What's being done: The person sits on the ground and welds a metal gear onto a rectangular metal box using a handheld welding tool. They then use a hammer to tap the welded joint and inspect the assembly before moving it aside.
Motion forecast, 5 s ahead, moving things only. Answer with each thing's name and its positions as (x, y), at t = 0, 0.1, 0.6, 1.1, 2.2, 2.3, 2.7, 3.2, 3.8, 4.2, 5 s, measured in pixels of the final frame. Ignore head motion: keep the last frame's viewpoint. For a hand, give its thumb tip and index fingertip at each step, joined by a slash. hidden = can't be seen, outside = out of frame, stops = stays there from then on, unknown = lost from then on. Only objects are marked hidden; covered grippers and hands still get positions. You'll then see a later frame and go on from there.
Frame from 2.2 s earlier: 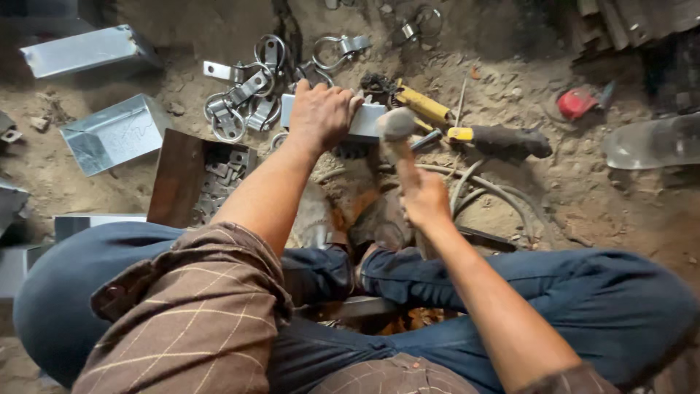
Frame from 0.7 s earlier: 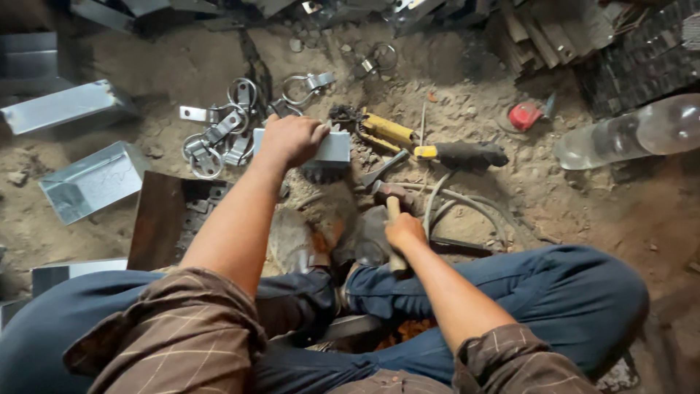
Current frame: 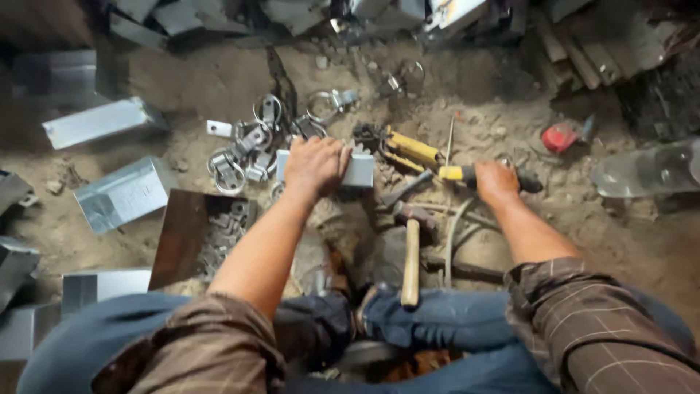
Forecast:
yellow welding electrode holder with cloth-wrapped grip: (477, 175) (479, 172) (506, 232) (437, 252) (424, 247) (425, 247) (426, 249) (430, 252) (433, 252) (435, 251) (425, 252)
rectangular sheet-metal box: (325, 171) (320, 171) (332, 186) (330, 179) (332, 176) stops
left hand: (347, 150)/(339, 150) (345, 151)/(337, 156) (350, 175)/(344, 158) (365, 248)/(351, 228) (319, 221)/(336, 183) stops
right hand: (477, 175)/(477, 172) (487, 172)/(485, 167) (516, 213)/(504, 200) (419, 255)/(439, 230) (413, 258)/(431, 234) (413, 258)/(434, 234) (415, 258)/(433, 235) (415, 258)/(434, 234) (416, 258)/(435, 233) (418, 257)/(442, 230) (412, 259)/(434, 233)

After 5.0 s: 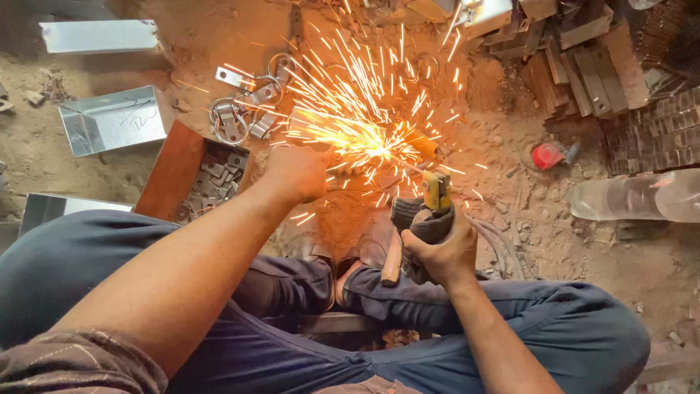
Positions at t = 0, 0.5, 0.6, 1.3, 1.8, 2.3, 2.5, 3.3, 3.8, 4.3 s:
yellow welding electrode holder with cloth-wrapped grip: (434, 217) (451, 210) (447, 212) (445, 208) (444, 206) (445, 207) (465, 204) (451, 197) stops
left hand: (318, 182)/(336, 150) (321, 181)/(333, 151) (325, 178)/(333, 148) (341, 177)/(333, 151) (343, 181)/(333, 154) (338, 181)/(331, 155) (340, 179)/(331, 154) (338, 183)/(327, 161) stops
right hand: (403, 232)/(429, 211) (418, 225)/(441, 205) (414, 226)/(436, 208) (415, 221)/(434, 209) (416, 220)/(434, 205) (418, 222)/(435, 204) (429, 212)/(449, 197) (420, 212)/(436, 195) stops

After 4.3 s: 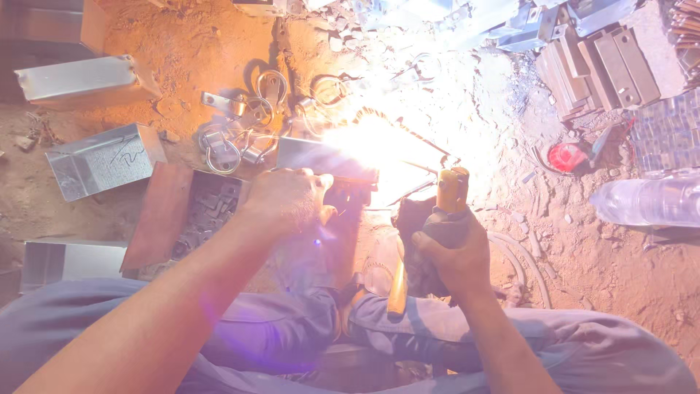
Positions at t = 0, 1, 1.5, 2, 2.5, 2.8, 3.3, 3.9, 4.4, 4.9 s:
yellow welding electrode holder with cloth-wrapped grip: (448, 218) (448, 222) (448, 221) (470, 221) (469, 218) (469, 217) (469, 218) (480, 221) stops
rectangular sheet-metal box: (328, 161) (328, 162) (329, 163) (330, 163) (330, 161) (330, 164) (333, 169) (325, 168) (331, 162) (345, 157)
left hand: (329, 214)/(319, 188) (328, 216)/(323, 190) (329, 214)/(316, 189) (329, 216)/(326, 190) (329, 215)/(323, 191) (329, 216)/(319, 192) (333, 202)/(335, 163) (321, 176)/(336, 146) (330, 165)/(348, 144) (335, 171)/(352, 150)
right hand: (418, 236)/(433, 218) (416, 239)/(431, 221) (419, 238)/(431, 216) (431, 234)/(454, 220) (431, 228)/(450, 217) (431, 226)/(450, 217) (431, 226)/(450, 216) (439, 229)/(457, 222) (438, 231)/(453, 226) (441, 229)/(459, 219)

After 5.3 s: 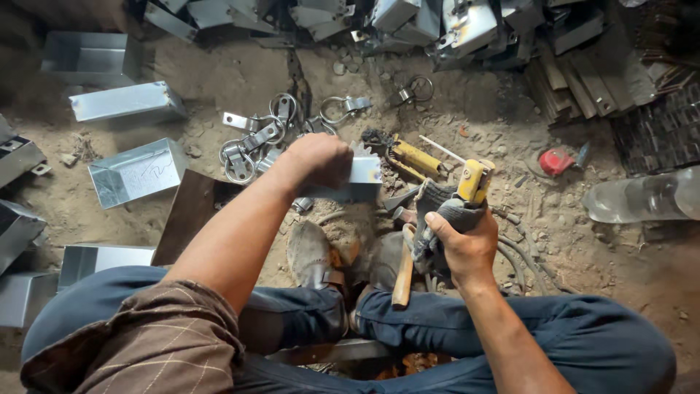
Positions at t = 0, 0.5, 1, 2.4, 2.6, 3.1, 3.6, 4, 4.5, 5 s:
yellow welding electrode holder with cloth-wrapped grip: (465, 207) (472, 206) (474, 207) (448, 219) (441, 221) stops
rectangular sheet-metal box: (340, 175) (350, 227) (351, 224) (338, 169) (340, 165) (342, 168) stops
left hand: (335, 181)/(338, 170) (349, 164)/(344, 160) (341, 252)/(335, 254) (336, 181)/(341, 142) (328, 183)/(332, 154) (330, 180)/(341, 153) (332, 186)/(341, 157) (332, 184)/(340, 158) (334, 181)/(339, 152) (331, 183)/(340, 152)
right hand: (431, 216)/(445, 211) (435, 214)/(450, 210) (434, 214)/(457, 198) (417, 229)/(436, 220) (412, 234)/(432, 218) (407, 234)/(427, 216) stops

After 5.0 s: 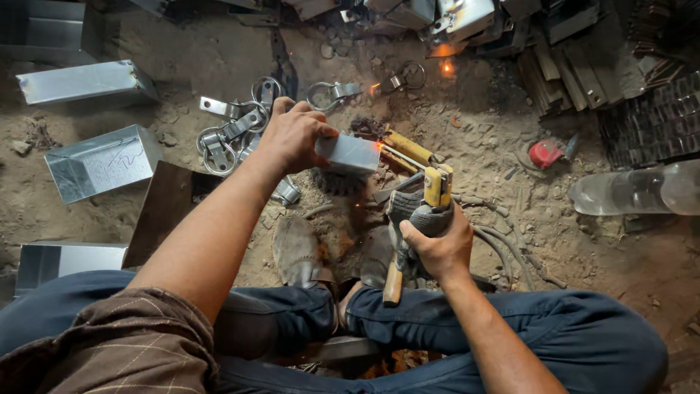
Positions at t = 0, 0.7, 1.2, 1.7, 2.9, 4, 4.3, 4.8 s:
yellow welding electrode holder with cloth-wrapped grip: (434, 212) (434, 210) (434, 211) (443, 211) (435, 211) (436, 213) (439, 214) (449, 212)
left hand: (324, 170)/(334, 138) (323, 165)/(327, 138) (327, 169)/(336, 138) (324, 155)/(327, 138) (328, 166)/(328, 142) (327, 171)/(334, 140) (329, 162)/(325, 133) (325, 167)/(329, 138)
right hand: (404, 224)/(422, 207) (402, 223)/(420, 206) (404, 224)/(421, 209) (412, 219)/(428, 208) (405, 225)/(425, 210) (406, 226)/(423, 209) (408, 228)/(427, 209) (415, 221)/(438, 205)

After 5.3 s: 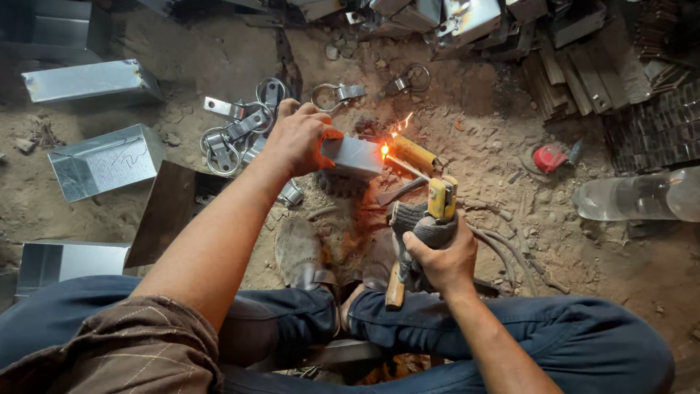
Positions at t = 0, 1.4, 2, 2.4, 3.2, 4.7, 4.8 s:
yellow welding electrode holder with cloth-wrapped grip: (437, 223) (442, 227) (440, 236) (437, 237) (463, 228) (584, 159) (611, 140)
rectangular sheet-metal box: (343, 154) (345, 152) (345, 154) (345, 154) (347, 150) (359, 119) (356, 127)
left hand: (331, 169)/(340, 138) (333, 171)/(338, 140) (332, 171)/(340, 139) (333, 170)/(342, 139) (340, 166)/(340, 138) (358, 157)/(341, 88) (356, 160)/(340, 90)
right hand: (408, 235)/(428, 221) (411, 236)/(428, 226) (410, 249)/(427, 236) (407, 250)/(423, 233) (430, 238)/(448, 223) (545, 163)/(578, 143) (559, 147)/(587, 137)

